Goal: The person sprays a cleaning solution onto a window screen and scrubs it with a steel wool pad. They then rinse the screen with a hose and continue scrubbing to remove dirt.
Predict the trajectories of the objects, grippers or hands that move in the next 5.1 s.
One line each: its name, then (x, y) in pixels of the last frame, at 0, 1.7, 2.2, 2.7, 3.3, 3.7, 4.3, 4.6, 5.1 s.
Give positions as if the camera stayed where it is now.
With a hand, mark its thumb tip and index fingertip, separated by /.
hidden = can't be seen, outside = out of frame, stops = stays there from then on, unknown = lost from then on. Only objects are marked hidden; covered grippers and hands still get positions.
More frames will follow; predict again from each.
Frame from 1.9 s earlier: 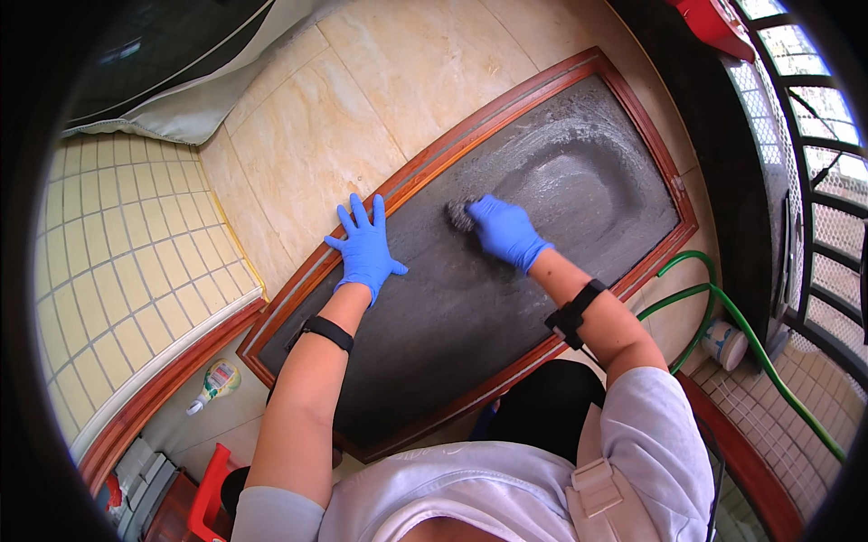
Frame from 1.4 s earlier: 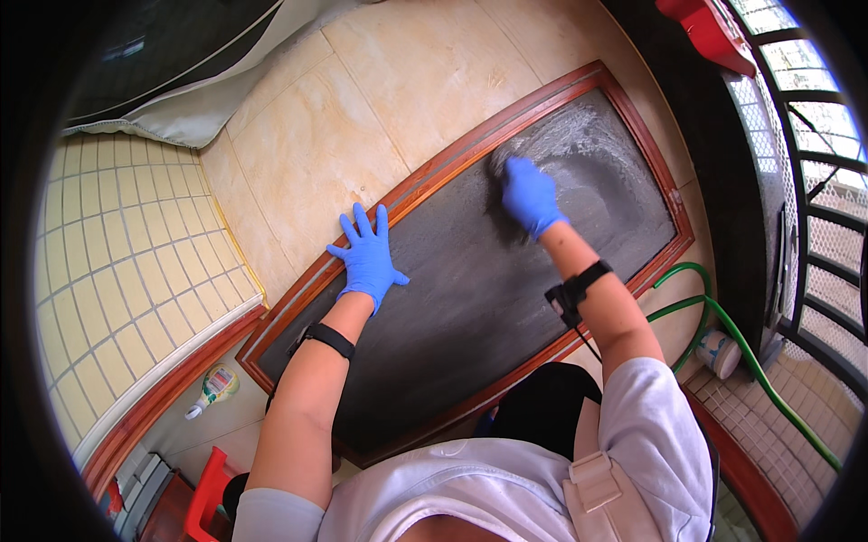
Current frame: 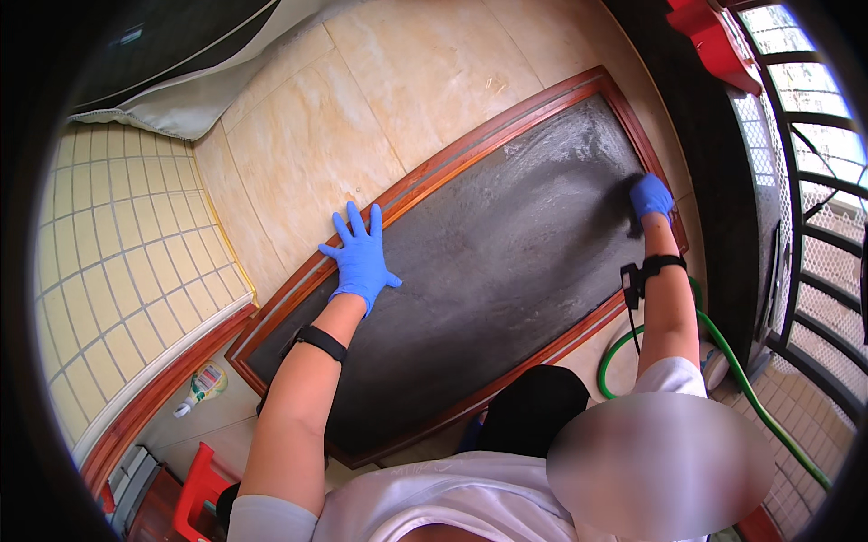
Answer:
steel wool pad: (632, 192) (427, 229) (582, 171) (463, 169) (482, 152) (419, 212) (635, 215) (461, 266) (600, 247)
right hand: (641, 181)/(643, 182) (453, 228)/(448, 223) (590, 176)/(590, 170) (483, 178)/(474, 169) (489, 160)/(501, 155) (441, 211)/(443, 202) (626, 222)/(645, 213) (491, 280)/(482, 263) (598, 261)/(600, 253)

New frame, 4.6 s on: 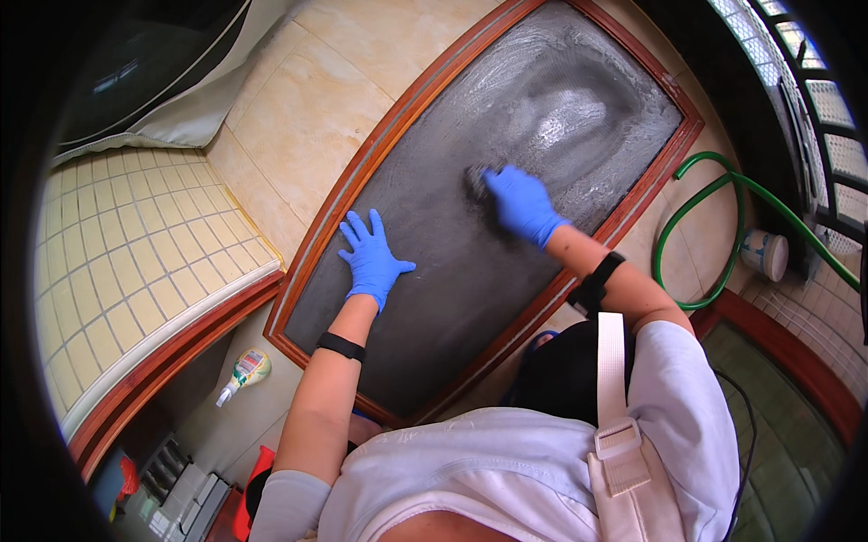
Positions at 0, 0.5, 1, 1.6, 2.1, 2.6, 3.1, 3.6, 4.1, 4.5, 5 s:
steel wool pad: (477, 180) (616, 136) (632, 96) (499, 91) (493, 265) (520, 150) (616, 59) (549, 34) (600, 48) (519, 84) (517, 42)
left hand: (412, 264)/(371, 206) (412, 266)/(372, 208) (412, 267)/(371, 209) (410, 266)/(370, 209) (414, 267)/(373, 210) (442, 227)/(416, 162) (447, 222)/(430, 158) unknown
right hand: (511, 188)/(497, 172) (618, 150)/(618, 143) (632, 96)/(636, 95) (519, 102)/(512, 95) (521, 261)/(513, 254) (540, 160)/(537, 151) (616, 55)/(619, 60) (561, 43)/(555, 40) (615, 47)/(615, 46) (540, 78)/(530, 74) (531, 36)/(527, 31)

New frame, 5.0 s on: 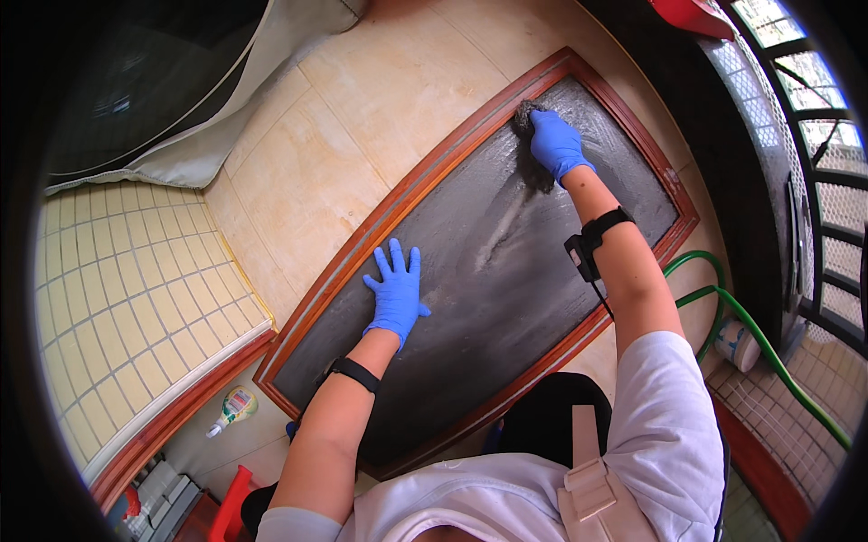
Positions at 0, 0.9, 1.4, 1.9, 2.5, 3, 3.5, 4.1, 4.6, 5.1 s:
wood-framed mesh window screen: (475, 274) (475, 274) (475, 274) (475, 274) (475, 274) (475, 274) (481, 276) (489, 259) (488, 258) (477, 259)
steel wool pad: (526, 121) (615, 127) (528, 174) (496, 340) (496, 332) (530, 200) (410, 329) (557, 335) (555, 335) (545, 325)
right hand: (542, 116)/(538, 108) (626, 129)/(622, 124) (558, 181)/(554, 174) (519, 342)/(509, 334) (524, 333)/(515, 322) (544, 207)/(546, 197) (424, 344)/(423, 324) (546, 340)/(563, 335) (549, 342)/(563, 337) (545, 336)/(559, 328)

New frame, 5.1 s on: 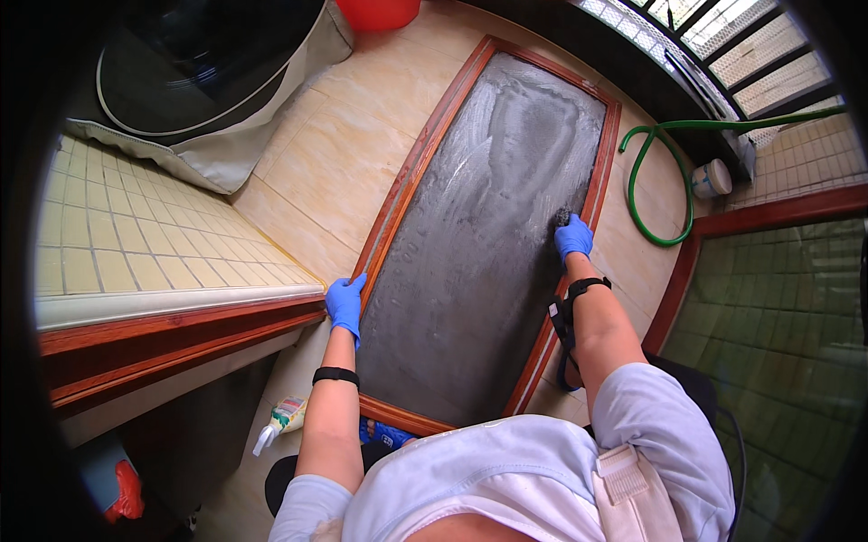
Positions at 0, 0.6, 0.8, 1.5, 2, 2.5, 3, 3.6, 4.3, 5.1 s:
steel wool pad: (562, 220) (482, 292) (550, 199) (560, 153) (539, 110) (488, 229) (462, 239) (504, 305) (520, 335) (549, 220)
left hand: (365, 273)/(352, 282) (430, 293)/(409, 249) (433, 293)/(413, 253) unknown
right hand: (566, 226)/(573, 219) (502, 294)/(495, 287) (555, 211)/(553, 203) (564, 162)/(565, 159) (541, 112)/(542, 109) (509, 222)/(501, 220) (485, 226)/(478, 224) (514, 311)/(511, 306) (525, 339)/(529, 334) (563, 228)/(561, 222)

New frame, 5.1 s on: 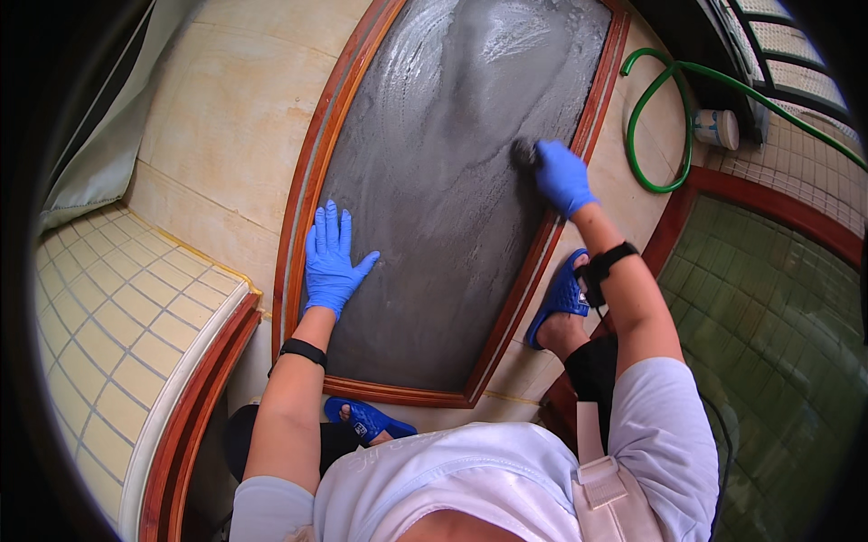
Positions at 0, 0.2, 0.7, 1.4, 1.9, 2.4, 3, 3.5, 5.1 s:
wood-framed mesh window screen: (441, 183) (441, 183) (441, 183) (437, 190) (446, 176) (461, 150) (445, 161) (456, 151) (333, 207)
steel wool pad: (525, 153) (576, 91) (517, 111) (428, 100) (391, 220) (505, 129) (433, 120) (427, 86) outside
right hand: (544, 166)/(541, 157) (579, 104)/(581, 101) (522, 120)/(524, 113) (425, 114)/(431, 105) (417, 230)/(409, 222) (501, 136)/(507, 126) (431, 132)/(446, 112) (363, 28)/(406, 17) unknown

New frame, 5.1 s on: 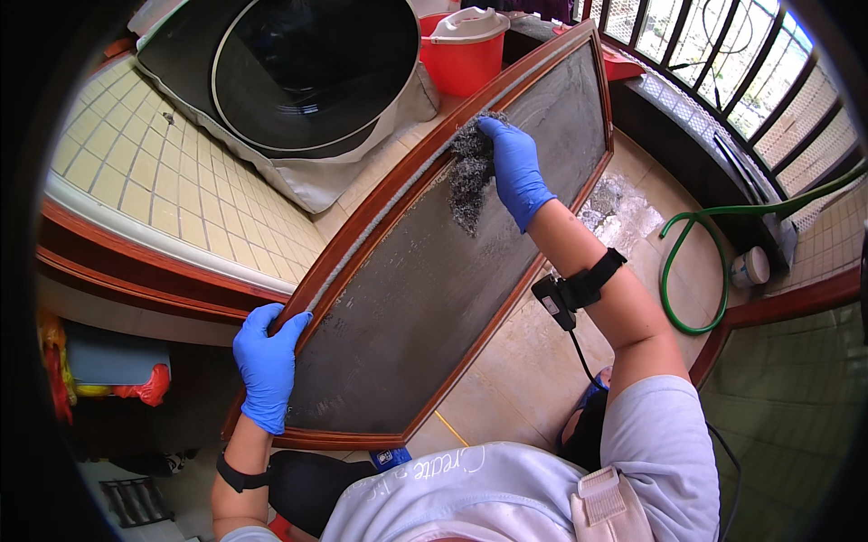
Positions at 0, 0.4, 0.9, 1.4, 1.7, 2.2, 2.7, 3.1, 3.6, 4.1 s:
wood-framed mesh window screen: (454, 257) (453, 268) (442, 282) (442, 289) (475, 293) (448, 301) (467, 319) (474, 319) (482, 315) (514, 294)
steel wool pad: (469, 169) (516, 163) (538, 176) (583, 162) (627, 171) (672, 253) (689, 249) (688, 251) (691, 259) (687, 258)
left hand: (302, 316)/(283, 308) (309, 335)/(296, 322) (306, 331)/(295, 318) (345, 374)/(324, 349) (380, 399)/(355, 369) (339, 434)/(327, 401) (363, 443)/(349, 408) (358, 446)/(347, 406) (364, 453)/(357, 410) (365, 447)/(356, 409)
right hand: (483, 117)/(475, 121) (494, 114)/(490, 131) (528, 134)/(527, 147) (553, 96)/(548, 121) (586, 103)/(583, 118) (663, 177)/(654, 185) (668, 171)/(660, 181) (662, 174)/(654, 191) (667, 183)/(660, 198) (656, 181)/(645, 200)

